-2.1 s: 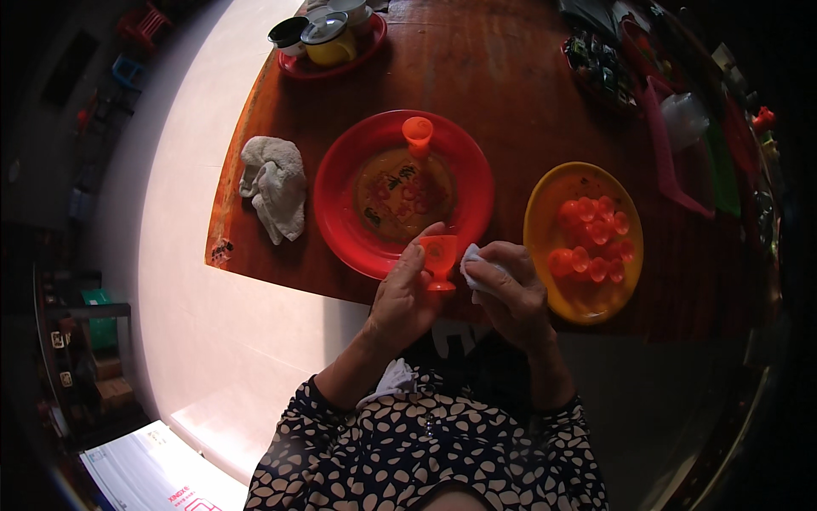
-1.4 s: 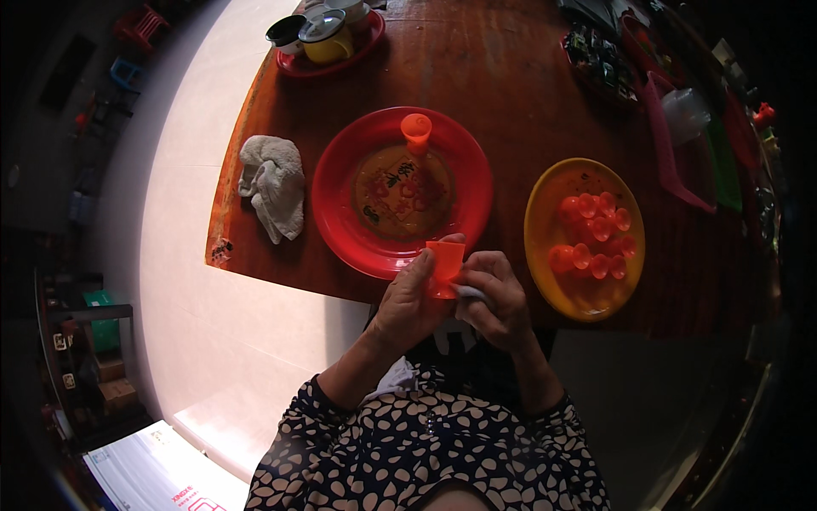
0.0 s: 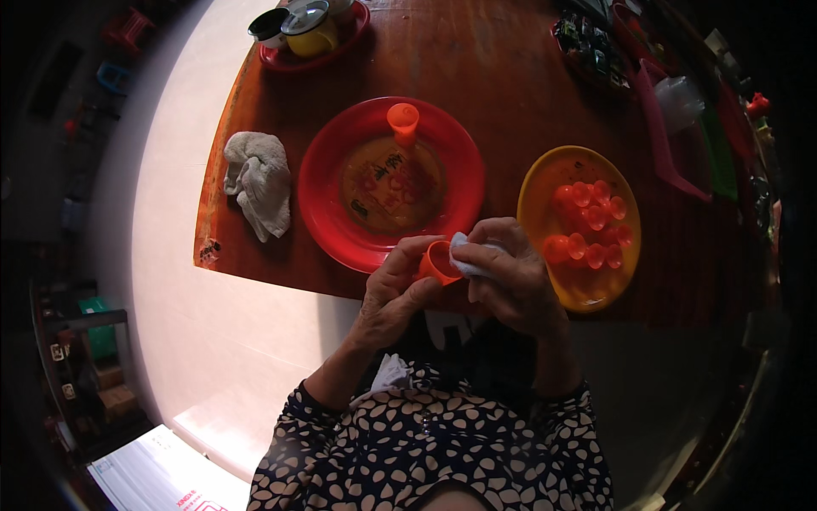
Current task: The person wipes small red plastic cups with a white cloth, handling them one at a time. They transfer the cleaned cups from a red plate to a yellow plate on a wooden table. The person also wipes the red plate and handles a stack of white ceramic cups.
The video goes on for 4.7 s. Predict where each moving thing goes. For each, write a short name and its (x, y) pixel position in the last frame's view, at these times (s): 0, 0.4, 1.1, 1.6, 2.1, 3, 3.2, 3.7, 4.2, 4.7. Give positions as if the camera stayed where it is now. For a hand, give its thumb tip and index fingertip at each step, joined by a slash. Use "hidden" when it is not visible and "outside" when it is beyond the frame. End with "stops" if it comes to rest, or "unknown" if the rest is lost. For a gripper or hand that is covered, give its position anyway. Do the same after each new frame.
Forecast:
small red plastic stemmed cup: (438, 264) (445, 273) (446, 276) (449, 267) (461, 273) (458, 291) (458, 291) (452, 299) (438, 286) (446, 304)
small white wiping cloth: (468, 257) (480, 276) (482, 281) (481, 272) (495, 281) (480, 272) (475, 270) (472, 281) (481, 292) (468, 330)
left hand: (437, 281)/(440, 235) (451, 292)/(455, 253) (446, 282)/(460, 259) (450, 276)/(457, 249) (456, 275)/(464, 255) (454, 293)/(462, 268) (452, 296)/(457, 274) (441, 284)/(447, 279) (444, 297)/(442, 264) (443, 317)/(442, 281)
right hand: (475, 278)/(461, 251) (477, 281)/(464, 269) (485, 290)/(465, 274) (471, 287)/(471, 259) (515, 249)/(492, 252) (475, 276)/(463, 256) (471, 278)/(459, 260) (468, 278)/(473, 260) (473, 301)/(483, 264) (481, 336)/(476, 323)

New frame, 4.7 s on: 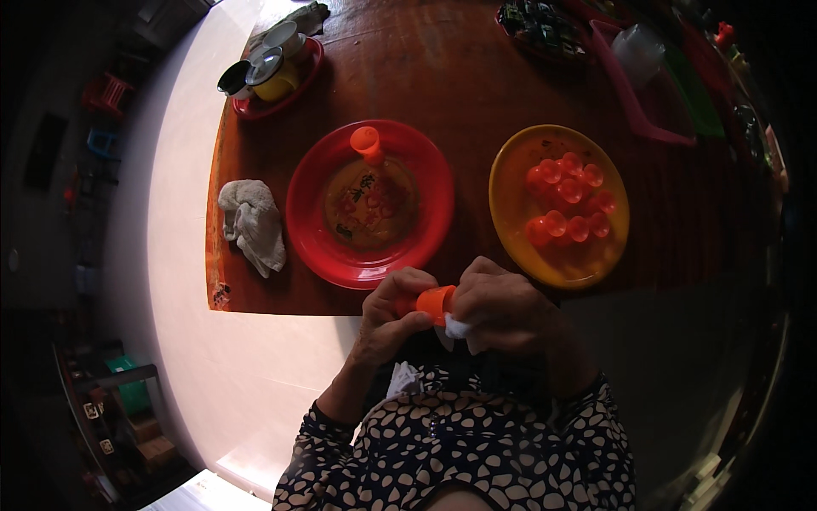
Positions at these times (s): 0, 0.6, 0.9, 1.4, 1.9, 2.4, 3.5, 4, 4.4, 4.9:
small red plastic stemmed cup: (433, 305) (416, 276) (443, 259) (434, 252) (450, 263) (430, 279) (424, 270) (419, 244) (411, 238) (409, 241)
small white wiping cloth: (456, 327) (475, 300) (459, 275) (424, 262) (443, 256) (440, 271) (478, 258) (444, 279) (428, 308) (439, 270)
left hand: (431, 319)/(426, 285) (410, 285)/(409, 261) (436, 274)/(429, 234) (428, 270)/(412, 236) (425, 274)/(429, 258) (436, 291)/(442, 281) (406, 289)/(428, 257) (392, 259)/(423, 241) (389, 254)/(409, 242) (379, 251)/(387, 241)
right hand: (471, 331)/(460, 318) (471, 306)/(469, 287) (449, 282)/(465, 256) (443, 268)/(447, 246) (459, 262)/(451, 236) (440, 290)/(447, 261) (489, 234)/(465, 227) (429, 278)/(433, 242) (429, 292)/(424, 271) (433, 289)/(447, 233)

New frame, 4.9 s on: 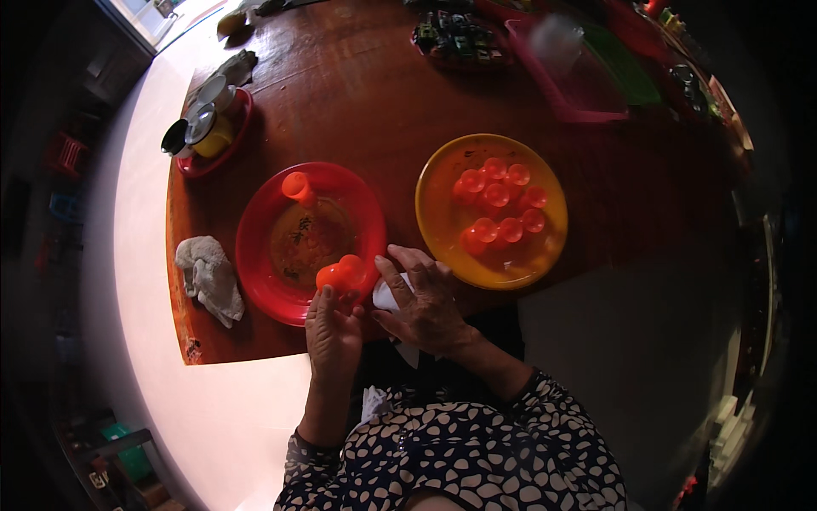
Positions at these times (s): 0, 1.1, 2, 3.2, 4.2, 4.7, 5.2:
small red plastic stemmed cup: (342, 276) (461, 211) stops
small red plastic stemmed cup: (299, 189) (299, 189) (299, 189) (327, 254) (326, 226) (322, 281) (338, 294)
small white wiping cloth: (389, 293) (427, 295) (427, 295) (427, 295) (427, 295) (416, 288) (421, 289)
left hand: (323, 288)/(330, 276) (446, 306)/(438, 268) (346, 275)/(311, 249) (355, 269)/(317, 233) (355, 322)/(342, 314) (331, 292)/(327, 263) (335, 302)/(328, 273)
right hand: (380, 314)/(381, 260) (472, 224)/(465, 195) (418, 258)/(410, 230) (357, 230)/(338, 218) (352, 214)/(333, 194) (357, 293)/(350, 256) (405, 305)/(393, 287)

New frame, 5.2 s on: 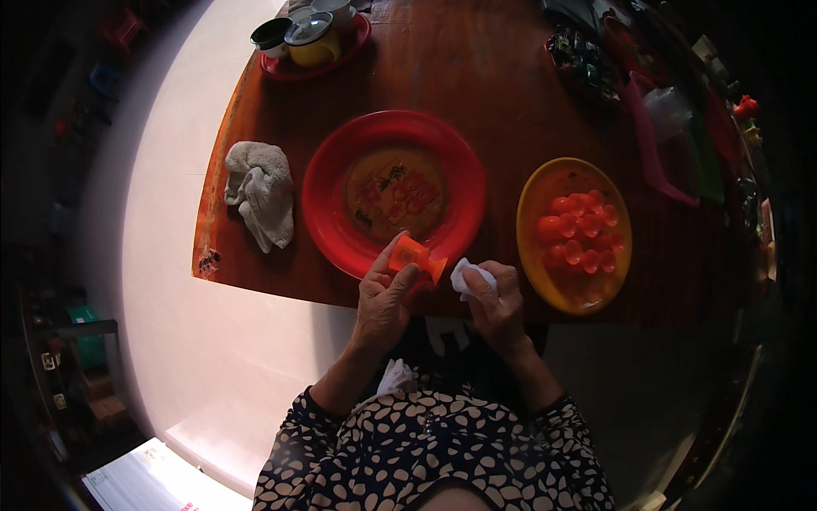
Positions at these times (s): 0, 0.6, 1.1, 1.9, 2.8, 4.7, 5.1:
small red plastic stemmed cup: (415, 258) (426, 279) (436, 294) (440, 298) (430, 296) (435, 254) (437, 245)
small white wiping cloth: (471, 278) (461, 270) (457, 298) (472, 295) (463, 285) (457, 280) (450, 271)
left hand: (410, 266)/(402, 233) (442, 299)/(424, 250) (445, 317)/(445, 268) (453, 324)/(455, 272) (444, 320)/(449, 273) (430, 266)/(429, 223) (415, 251)/(441, 229)
right hand: (466, 290)/(468, 270) (461, 283)/(467, 253) (464, 308)/(452, 294) (464, 312)/(468, 284) (454, 308)/(453, 286) (467, 258)/(451, 246) (442, 279)/(457, 257)

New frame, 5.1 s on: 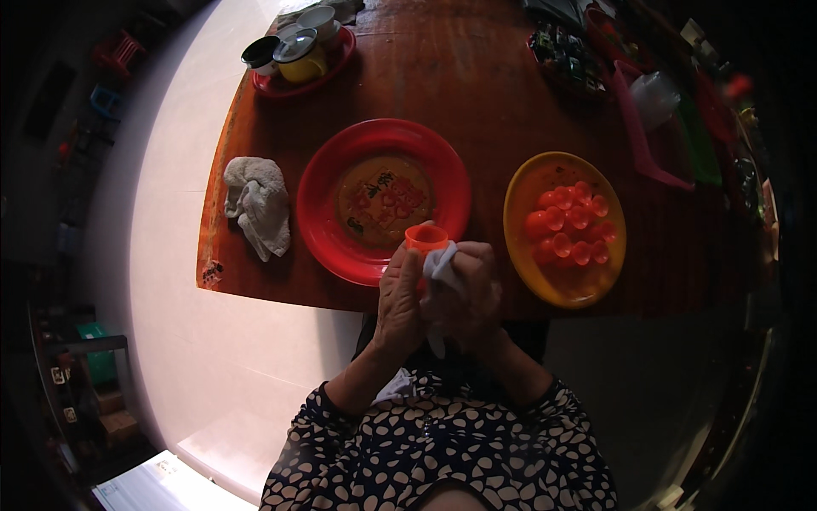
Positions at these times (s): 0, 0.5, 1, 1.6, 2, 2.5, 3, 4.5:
small red plastic stemmed cup: (425, 245) (412, 250) (408, 263) (413, 268) (409, 261) (412, 270) (421, 255) (431, 263)
small white wiping cloth: (440, 271) (434, 253) (436, 263) (445, 287) (423, 265) (434, 259) (448, 242) (454, 263)
left hand: (403, 251)/(430, 230) (408, 252)/(422, 229) (394, 255)/(428, 240) (396, 257)/(420, 239) (398, 256)/(427, 237) (396, 249)/(421, 230) (411, 255)/(425, 225) (406, 259)/(418, 259)
right hand: (430, 277)/(444, 255) (429, 270)/(438, 241) (432, 271)/(432, 249) (441, 285)/(433, 275) (423, 282)/(427, 256) (434, 274)/(438, 255) (448, 241)/(441, 225) (456, 253)/(444, 235)

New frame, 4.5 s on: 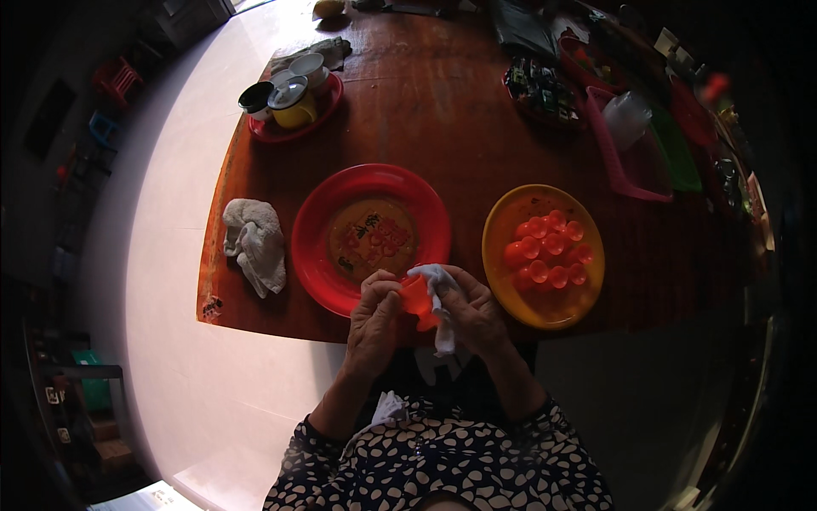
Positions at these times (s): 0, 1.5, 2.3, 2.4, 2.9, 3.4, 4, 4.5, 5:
small red plastic stemmed cup: (416, 296) (406, 293) (418, 314) (414, 315) (418, 326) (410, 316) (398, 280) (403, 282) (405, 288)
small white wiping cloth: (438, 295) (418, 330) (442, 304) (442, 317) (438, 362) (429, 302) (418, 325) (425, 307) (462, 299)
left hand: (393, 293)/(404, 293) (396, 312)/(404, 301) (413, 329)/(414, 320) (413, 329)/(412, 320) (400, 336)/(409, 321) (387, 317)/(406, 295) (365, 285)/(396, 275) (391, 290)/(397, 283) (387, 293)/(393, 287)
right hand: (439, 286)/(427, 270) (423, 329)/(420, 311) (445, 312)/(435, 297) (441, 327)/(432, 315) (425, 337)/(412, 328) (430, 315)/(422, 289) (421, 316)/(413, 291) (417, 325)/(420, 297) (447, 314)/(455, 294)

